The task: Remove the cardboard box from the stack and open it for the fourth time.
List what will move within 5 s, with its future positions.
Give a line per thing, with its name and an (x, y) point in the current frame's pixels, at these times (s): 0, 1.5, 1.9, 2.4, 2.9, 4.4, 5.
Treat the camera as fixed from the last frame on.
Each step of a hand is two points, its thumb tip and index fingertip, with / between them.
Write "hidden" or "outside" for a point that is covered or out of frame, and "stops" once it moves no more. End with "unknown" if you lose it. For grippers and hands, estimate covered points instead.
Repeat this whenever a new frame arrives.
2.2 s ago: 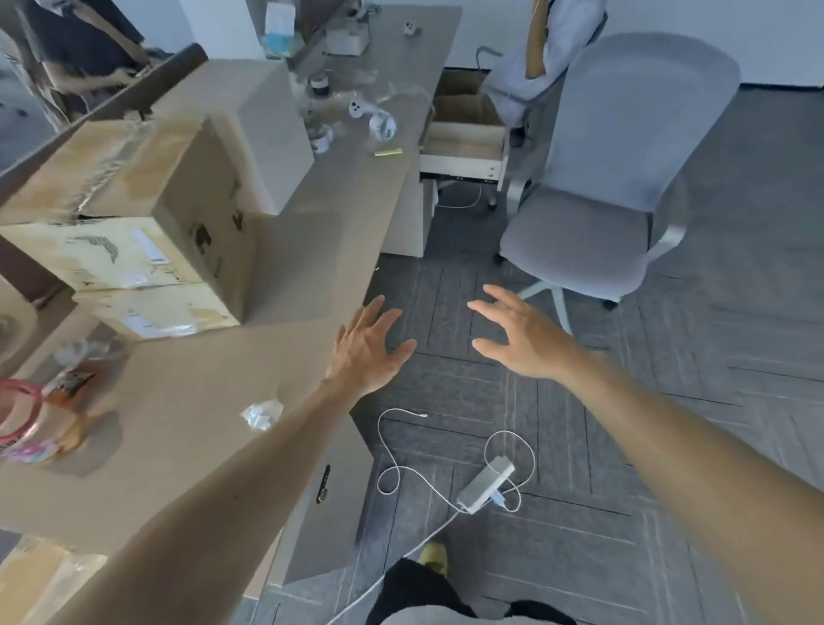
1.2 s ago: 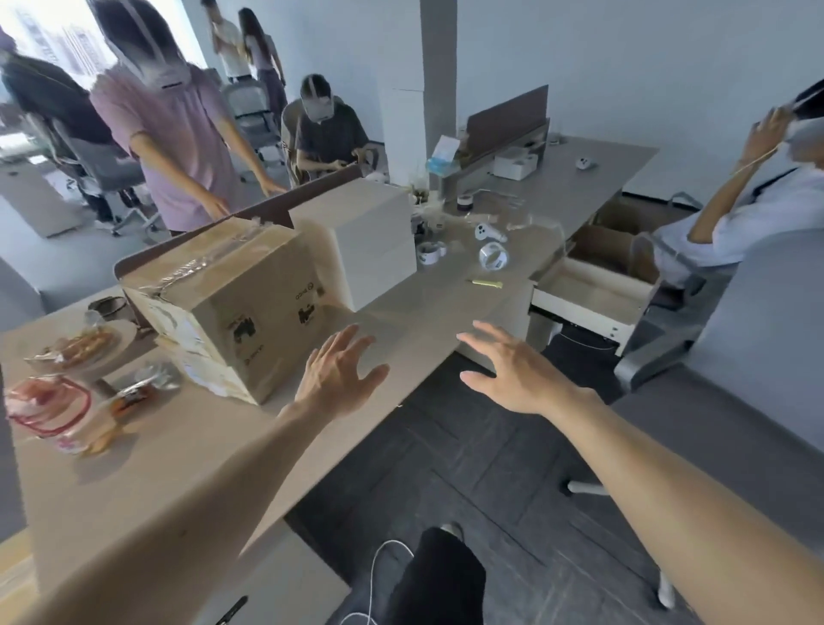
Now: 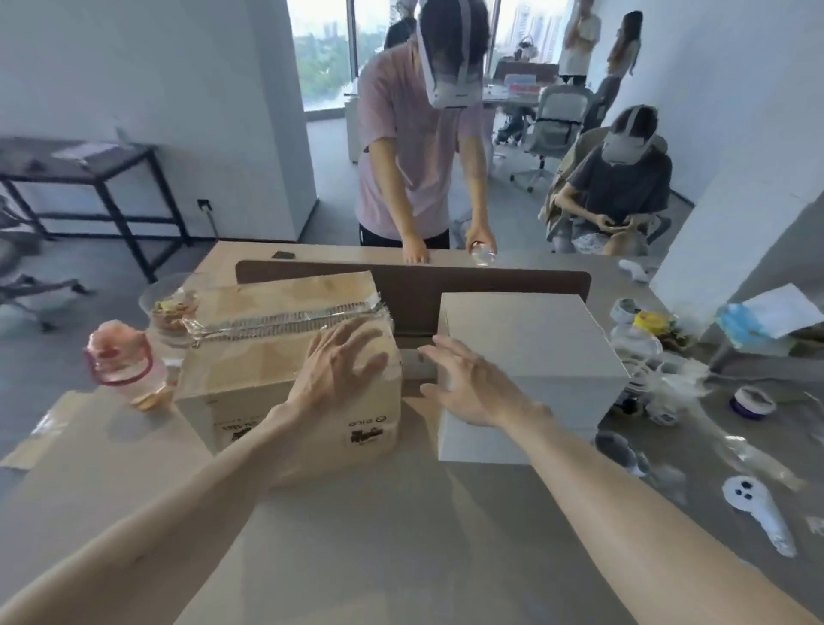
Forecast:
brown cardboard box with torn seam: (290, 361) (296, 353) (313, 380) (392, 532) (395, 555) (350, 534) (370, 585)
left hand: (384, 354)/(381, 333) (258, 332)/(222, 299) (270, 376)/(227, 334) (353, 555)/(301, 493) (356, 569)/(326, 527) (292, 429)/(284, 425) (316, 513)/(302, 467)
right hand: (423, 385)/(423, 345) (341, 326)/(349, 293) (369, 361)/(377, 320) (466, 523)/(464, 469) (457, 554)/(456, 509) (381, 579)/(404, 518) outside

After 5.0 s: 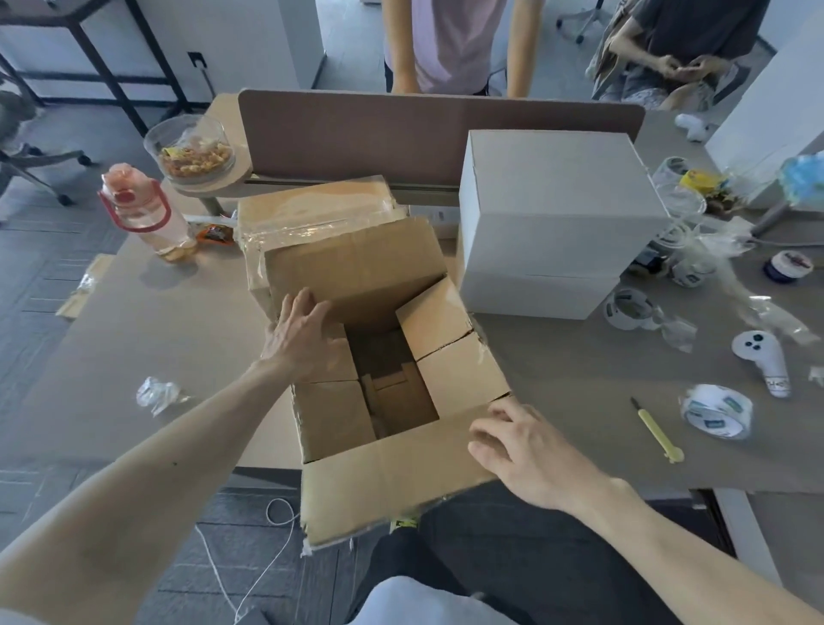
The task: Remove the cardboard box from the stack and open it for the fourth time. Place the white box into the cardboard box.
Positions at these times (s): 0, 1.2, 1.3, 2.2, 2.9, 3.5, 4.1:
brown cardboard box with torn seam: (393, 393) (400, 397) (402, 391) (379, 375) (320, 384) (325, 374) (325, 374)
left hand: (343, 341)/(328, 304) (345, 352)/(345, 330) (353, 349)/(354, 328) (339, 362)/(334, 367) (220, 405)/(204, 380) (347, 261)/(337, 252) (542, 178)/(518, 153)
right hand: (470, 439)/(471, 431) (449, 347)/(439, 348) (471, 329)/(455, 330) (513, 314)/(485, 299) (434, 309)/(423, 283) (469, 255)/(470, 236) (600, 192)/(611, 168)

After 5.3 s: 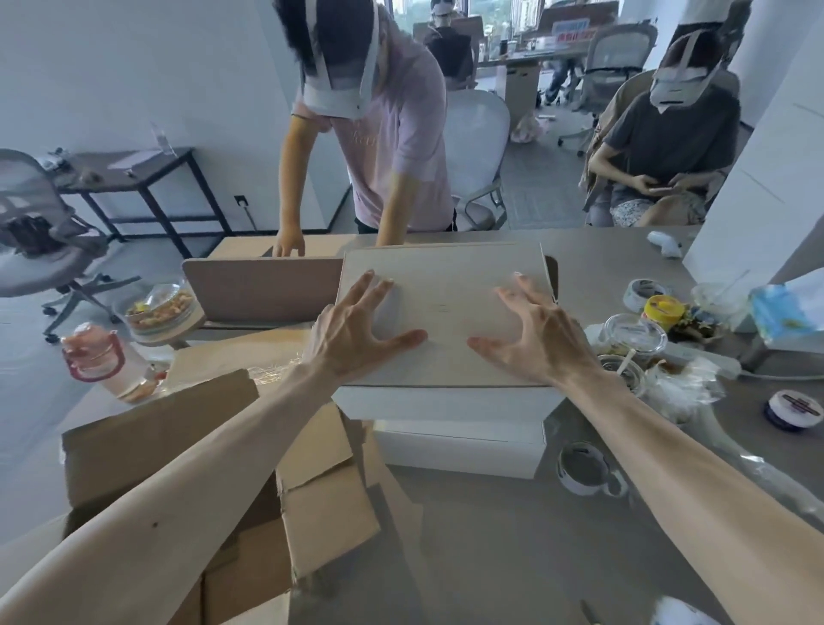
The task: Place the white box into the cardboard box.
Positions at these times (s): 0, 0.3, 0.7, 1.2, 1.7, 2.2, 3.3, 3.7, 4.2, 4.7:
brown cardboard box with torn seam: (225, 522) (225, 522) (225, 522) (225, 522) (225, 522) (225, 522) (193, 567) (192, 569) (188, 560) (194, 540)
white box: (444, 329) (337, 343) (127, 445) (96, 533) (128, 556) (167, 552) (156, 563) stops
left hand: (422, 330)/(389, 274) (307, 352)/(270, 291) (74, 471)/(40, 411) (48, 568)/(24, 511) (84, 586)/(68, 532) (120, 588)/(108, 546) outside (53, 558)/(64, 552) (62, 551)/(65, 543) (39, 487)/(70, 486)
right hand: (466, 339)/(495, 284) (360, 358)/(392, 290) (128, 467)/(190, 373) (98, 549)/(162, 455) (145, 566)/(194, 485) (225, 538)/(233, 501) (267, 442)/(274, 455) (211, 526)/(212, 509) (283, 603)/(250, 540) (259, 540)/(290, 477)

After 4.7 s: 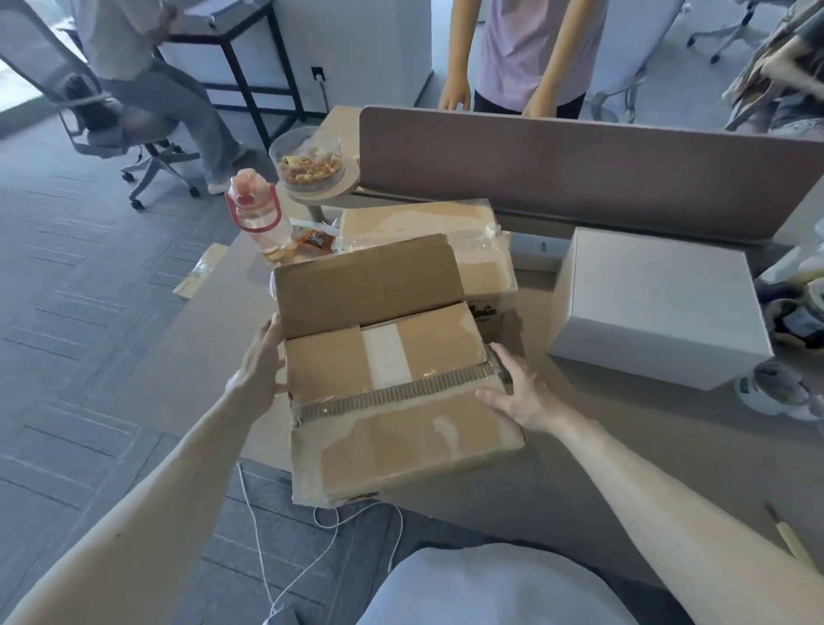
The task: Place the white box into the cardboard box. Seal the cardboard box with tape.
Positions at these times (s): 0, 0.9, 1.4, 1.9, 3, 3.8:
brown cardboard box with torn seam: (393, 387) (457, 418) (595, 437) (674, 451) (665, 451) (665, 451)
roll of clear packing tape: hidden outside outside outside outside (787, 449)
left hand: (276, 311)/(286, 318) (388, 387)/(381, 364) (527, 390)/(522, 363) (609, 398)/(635, 376) (788, 479)/(724, 413) (705, 395)/(706, 415)
right hand: (478, 394)/(495, 345) (544, 420)/(562, 390) (712, 462)/(727, 434) outside outside (796, 450)/(747, 386)

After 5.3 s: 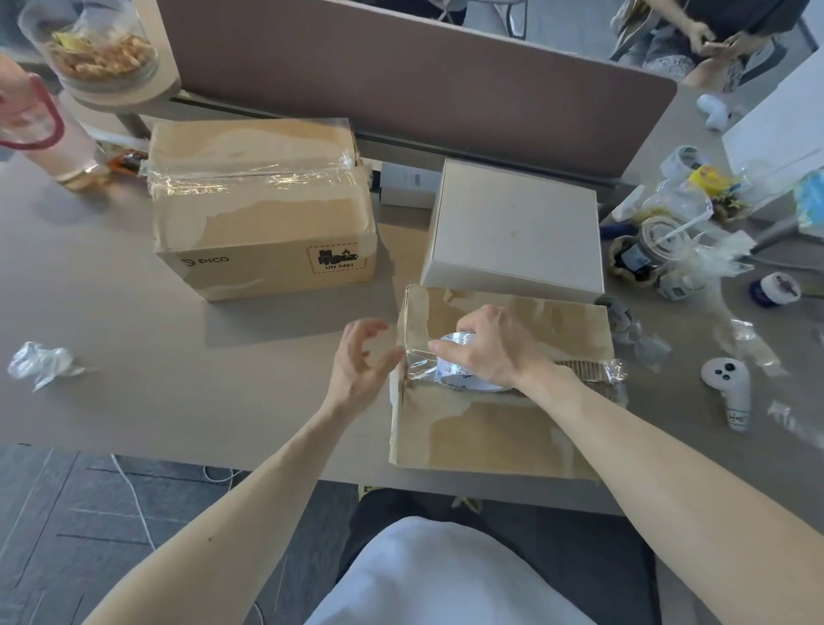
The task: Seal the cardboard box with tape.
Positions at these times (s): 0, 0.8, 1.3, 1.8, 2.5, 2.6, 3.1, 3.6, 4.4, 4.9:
roll of clear packing tape: (466, 363) (540, 373) (538, 372) (601, 378) (648, 381) (649, 381) (690, 394) (625, 396) stops
yellow utility knife: (616, 462) (616, 462) (616, 462) (616, 462) (616, 462) (616, 462) (616, 462) (616, 462) (621, 461) (635, 442)
left hand: (405, 346)/(389, 328) (482, 389)/(433, 310) (511, 387)/(451, 317) (488, 361)/(484, 315) (501, 340)/(478, 303) (534, 347)/(510, 306) (557, 346)/(548, 306) (550, 344)/(559, 328) (620, 340)/(649, 339) (644, 353)/(644, 343)
right hand: (431, 343)/(486, 342) (537, 359)/(585, 362) (564, 375)/(567, 380) (601, 375)/(631, 374) (655, 372)/(683, 375) (654, 371)/(683, 376) (679, 376)/(724, 384) (619, 381)/(658, 393) (619, 438)/(625, 445) (639, 448)/(644, 452)

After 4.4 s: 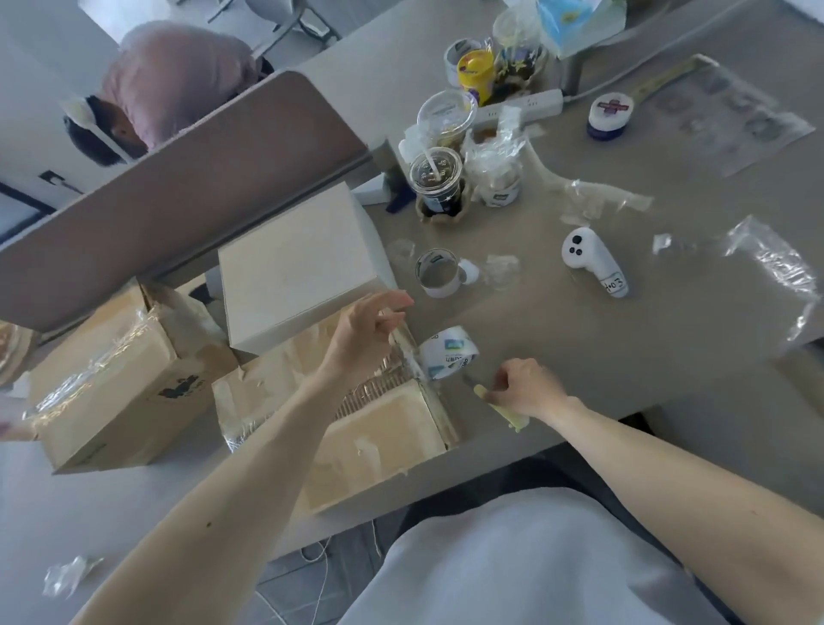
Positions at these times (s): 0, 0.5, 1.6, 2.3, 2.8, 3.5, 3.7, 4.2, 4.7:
roll of clear packing tape: (447, 352) (447, 352) (473, 328) (479, 319) (477, 321) (484, 312) (494, 329) (535, 350) (539, 342)
yellow utility knife: (500, 406) (503, 380) (470, 381) (444, 358) (451, 370) (485, 387) (495, 396) stops
left hand: (381, 323)/(406, 305) (425, 313)/(424, 302) (459, 349)/(463, 338) (443, 343)/(449, 335) (451, 347)/(454, 334) (462, 334)/(473, 321) (470, 348)/(481, 337) (493, 353)/(503, 328) (502, 342)/(499, 324)
right hand: (479, 389)/(500, 387) (506, 386)/(515, 386) (467, 383)/(470, 386) (437, 353)/(444, 354) (447, 368)/(453, 379) (491, 388)/(500, 378) (497, 369)/(529, 321) (539, 370)/(550, 332) (536, 353)/(540, 312)

